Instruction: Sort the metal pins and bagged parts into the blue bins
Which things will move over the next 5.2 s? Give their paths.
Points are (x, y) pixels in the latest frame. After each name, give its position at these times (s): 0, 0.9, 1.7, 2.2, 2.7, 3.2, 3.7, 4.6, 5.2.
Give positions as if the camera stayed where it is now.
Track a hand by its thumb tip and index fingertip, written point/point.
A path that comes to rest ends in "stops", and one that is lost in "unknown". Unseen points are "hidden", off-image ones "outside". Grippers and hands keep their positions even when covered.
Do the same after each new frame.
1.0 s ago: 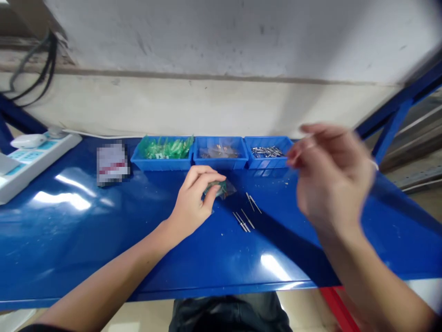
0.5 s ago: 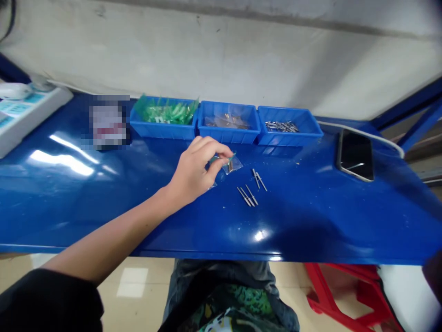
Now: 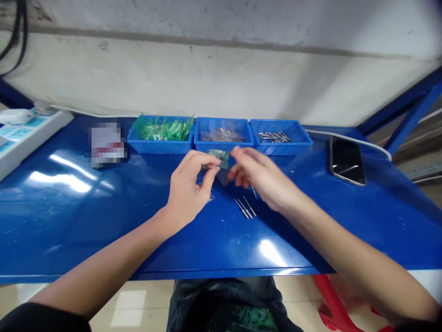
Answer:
green bag of white parts: (220, 163) (223, 163) (225, 164) (227, 168) (223, 168) (233, 166) (217, 170) (171, 129) hidden
left hand: (214, 169)/(219, 167) (215, 169)/(219, 160) (220, 169)/(220, 169) (222, 179)/(227, 178) (218, 173)/(218, 173) (226, 184)/(232, 181) (219, 170)/(217, 169) (172, 137)/(177, 124) (195, 151)/(199, 147)
right hand: (228, 157)/(222, 164) (233, 177)/(227, 168) (244, 179)/(228, 164) (236, 175)/(225, 170) (236, 178)/(227, 168) (239, 172)/(232, 172) (236, 186)/(224, 172) (228, 189)/(221, 180) (198, 219)/(191, 192)

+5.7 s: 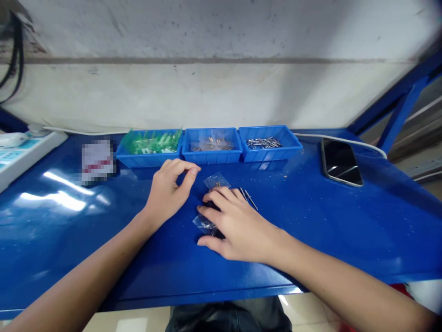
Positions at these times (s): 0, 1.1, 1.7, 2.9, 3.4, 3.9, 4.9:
clear bag of brass pins: (205, 222) (211, 196) (217, 182) (212, 191) (212, 183) (217, 185) (214, 183)
left hand: (195, 170)/(200, 172) (204, 180)/(207, 183) (210, 183)/(211, 164) (210, 180)/(213, 178) (206, 176)/(207, 180) (210, 179)/(218, 180) (202, 171)/(210, 177)
right hand: (198, 240)/(199, 213) (221, 203)/(216, 206) (228, 191)/(222, 184) (232, 191)/(217, 190) (219, 195)/(216, 180) (231, 188)/(224, 188) (231, 185)/(219, 180)

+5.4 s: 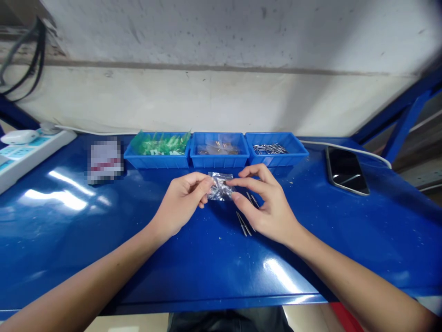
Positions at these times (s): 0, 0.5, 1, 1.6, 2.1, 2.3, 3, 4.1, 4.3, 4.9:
clear bag of brass pins: (220, 186) (225, 190) (221, 181) (230, 183) (236, 128) hidden hidden hidden hidden hidden
clear bag of brass pins: hidden hidden hidden hidden (224, 188) (224, 188) (224, 186) (221, 178) (222, 190) (223, 179)
left hand: (214, 181)/(215, 190) (227, 211)/(232, 208) (219, 186)/(221, 189) (227, 203)/(233, 198) (223, 198)/(224, 182) (220, 198)/(222, 187) (220, 193)/(221, 181) (214, 182)/(220, 190) (214, 178)/(219, 190) (216, 189)/(223, 189)
right hand: (236, 194)/(227, 185) (234, 188)/(230, 200) (232, 201)/(221, 186) (236, 189)/(227, 193) (250, 143)/(242, 128) (234, 181)/(230, 171) (236, 188)/(226, 175) (235, 184)/(224, 184) (240, 186)/(224, 185) (231, 184)/(219, 183)

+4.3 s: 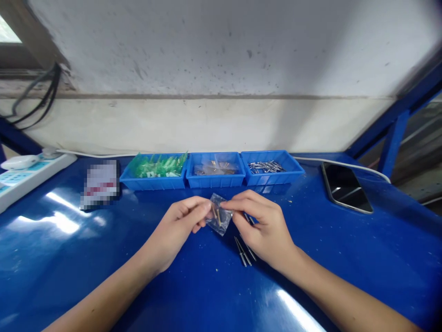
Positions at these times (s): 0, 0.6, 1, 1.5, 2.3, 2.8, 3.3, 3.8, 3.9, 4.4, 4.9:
clear bag of brass pins: (218, 214) (219, 201) (218, 207) (217, 207) (219, 222) (216, 215) (212, 158) hidden hidden hidden hidden
left hand: (210, 201)/(215, 213) (212, 212)/(220, 212) (210, 204)/(213, 209) (221, 224)/(226, 223) (208, 216)/(224, 214) (214, 205)/(214, 211) (213, 166)/(216, 155) unknown
right hand: (237, 209)/(220, 208) (227, 207)/(215, 206) (237, 215)/(214, 206) (227, 211)/(215, 213) (226, 214)/(216, 215) (229, 221)/(216, 226) (242, 191)/(236, 195) outside outside (244, 199)/(246, 212) (242, 202)/(240, 202)

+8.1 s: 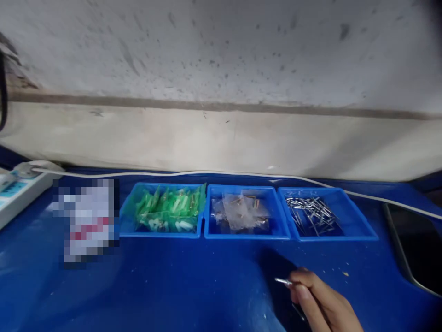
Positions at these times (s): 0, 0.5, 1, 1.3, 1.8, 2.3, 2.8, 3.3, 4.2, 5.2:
silver metal pin: hidden hidden outside outside (194, 329) hidden hidden hidden hidden hidden
silver metal pin: outside outside outside outside outside outside outside outside hidden (180, 302)
blue bin of green bags: (164, 211) (164, 211) (164, 211) (164, 211) (164, 211) (158, 219) (100, 221) (93, 230) stops
blue bin of clear bags: (245, 213) (245, 213) (245, 213) (245, 213) (245, 213) (245, 213) (194, 217) (192, 221) stops
blue bin of metal pins: (323, 214) (323, 214) (323, 214) (323, 214) (323, 214) (318, 211) (273, 215) (270, 224) stops
phone with lit screen: (90, 219) (90, 219) (90, 219) (90, 219) (90, 219) (90, 219) (39, 232) (43, 232) stops

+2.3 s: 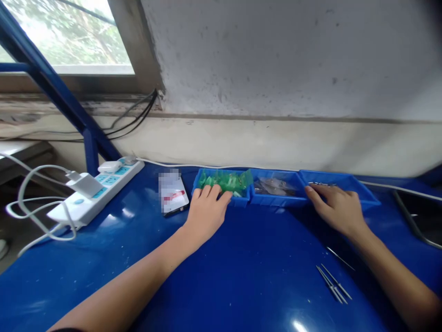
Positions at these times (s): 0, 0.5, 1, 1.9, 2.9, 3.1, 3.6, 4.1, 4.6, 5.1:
silver metal pin: (329, 285) (329, 285) (329, 285) hidden (248, 232) (247, 235) (248, 230) (249, 230) (250, 234) (254, 237)
blue bin of green bags: (223, 186) (189, 184) stops
blue bin of clear bags: (278, 187) (244, 189) stops
blue bin of metal pins: (336, 187) (302, 188) (302, 191) stops
phone with lit screen: (173, 192) (149, 191) stops
left hand: (225, 199)/(228, 194) (193, 198)/(195, 196) (224, 223)/(226, 216) (251, 265)/(267, 261) (240, 233)/(246, 232) (242, 235)/(247, 236) (240, 229)/(244, 231) (244, 232)/(245, 231) (242, 231)/(242, 240) (244, 234)/(244, 241)
right hand: (308, 189)/(307, 188) (273, 192)/(274, 195) (333, 257)/(328, 240) unknown

